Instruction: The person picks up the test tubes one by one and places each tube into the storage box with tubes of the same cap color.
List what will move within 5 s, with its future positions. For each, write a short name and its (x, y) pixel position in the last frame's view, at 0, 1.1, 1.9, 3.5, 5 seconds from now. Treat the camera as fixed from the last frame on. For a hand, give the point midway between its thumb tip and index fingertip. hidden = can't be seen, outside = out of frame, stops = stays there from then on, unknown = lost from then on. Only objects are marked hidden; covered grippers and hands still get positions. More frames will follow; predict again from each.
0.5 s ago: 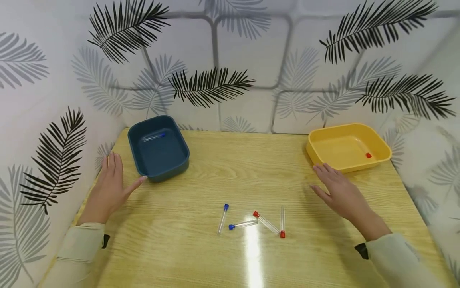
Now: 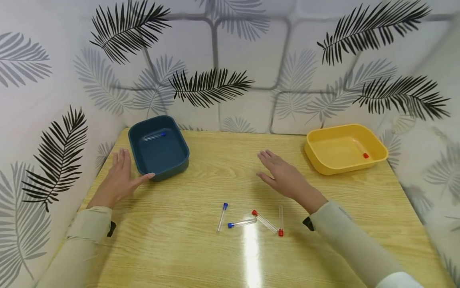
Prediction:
dark blue storage box: (159, 148) (159, 148) (164, 148) (205, 156) (230, 164)
left hand: (147, 161) (155, 161) (158, 162) (194, 169) unknown
right hand: (257, 163) (190, 161) (194, 164) unknown

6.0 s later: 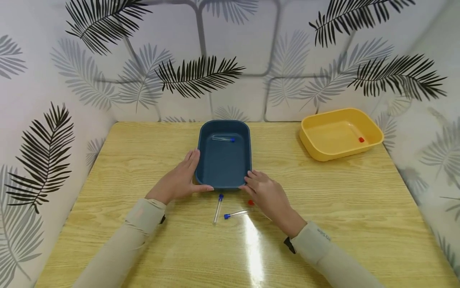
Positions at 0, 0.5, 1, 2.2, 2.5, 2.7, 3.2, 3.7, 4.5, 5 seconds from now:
yellow storage box: (341, 134) (341, 134) (341, 134) (340, 134) (338, 135) (334, 137) (324, 140) (318, 143) (309, 147) (305, 150)
left hand: (208, 167) (212, 164) (251, 154) (317, 162) (318, 166) (319, 170) (320, 177) (320, 181) (318, 189) (317, 190)
right hand: (243, 180) (258, 172) (329, 154) (363, 133) (358, 135) (353, 136) (344, 133) (336, 130) (319, 129) (309, 125)

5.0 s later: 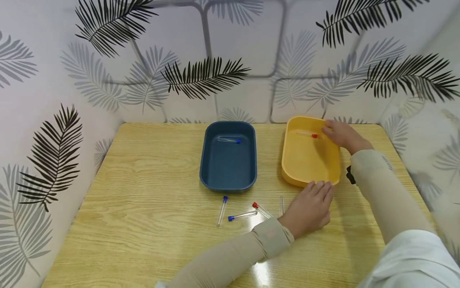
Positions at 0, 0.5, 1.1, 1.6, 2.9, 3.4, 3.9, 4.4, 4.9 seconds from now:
yellow storage box: (311, 152) (304, 155) (300, 157) stops
red-capped test tube: (282, 210) (282, 210) (282, 210) (282, 210) (282, 210) (282, 212) (292, 213) (304, 215) (315, 221)
left hand: (324, 194) (321, 197) (319, 197) (316, 191) (279, 169) stops
right hand: (316, 127) (306, 127) (301, 128) (304, 125) (293, 202) (280, 205) (286, 206) (297, 210) (307, 207)

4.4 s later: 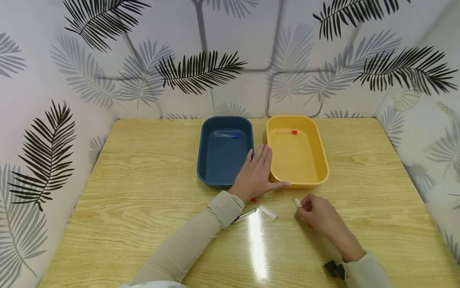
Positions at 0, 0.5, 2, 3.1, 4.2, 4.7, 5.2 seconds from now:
red-capped test tube: (302, 210) (312, 215) (300, 150) (287, 152) (276, 150) stops
right hand: (295, 204) (304, 202) (295, 142) (283, 146) (283, 146) (286, 143) (303, 150)

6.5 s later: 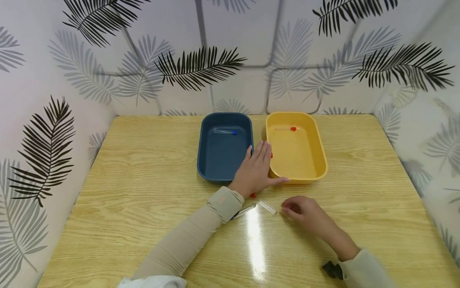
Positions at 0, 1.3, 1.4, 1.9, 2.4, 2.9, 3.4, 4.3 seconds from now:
red-capped test tube: (264, 204) (271, 207) (272, 208) (282, 212) (301, 197) (320, 173) (322, 152) (306, 138)
right hand: (279, 204) (276, 209) (278, 210) (285, 212) (300, 200) (314, 181) (314, 163) (299, 147)

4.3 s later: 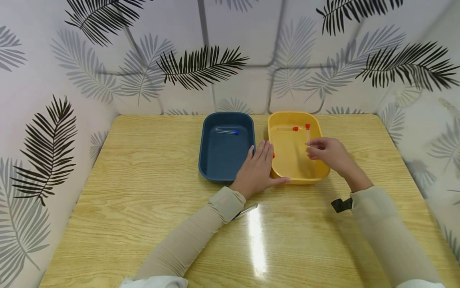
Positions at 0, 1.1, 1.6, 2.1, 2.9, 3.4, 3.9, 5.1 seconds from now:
red-capped test tube: (308, 138) (295, 144) (295, 144) (294, 145) (289, 146) (284, 146) stops
right hand: (302, 147) (290, 151) (290, 150) (289, 151) (289, 150) (289, 150) (289, 148) (311, 153)

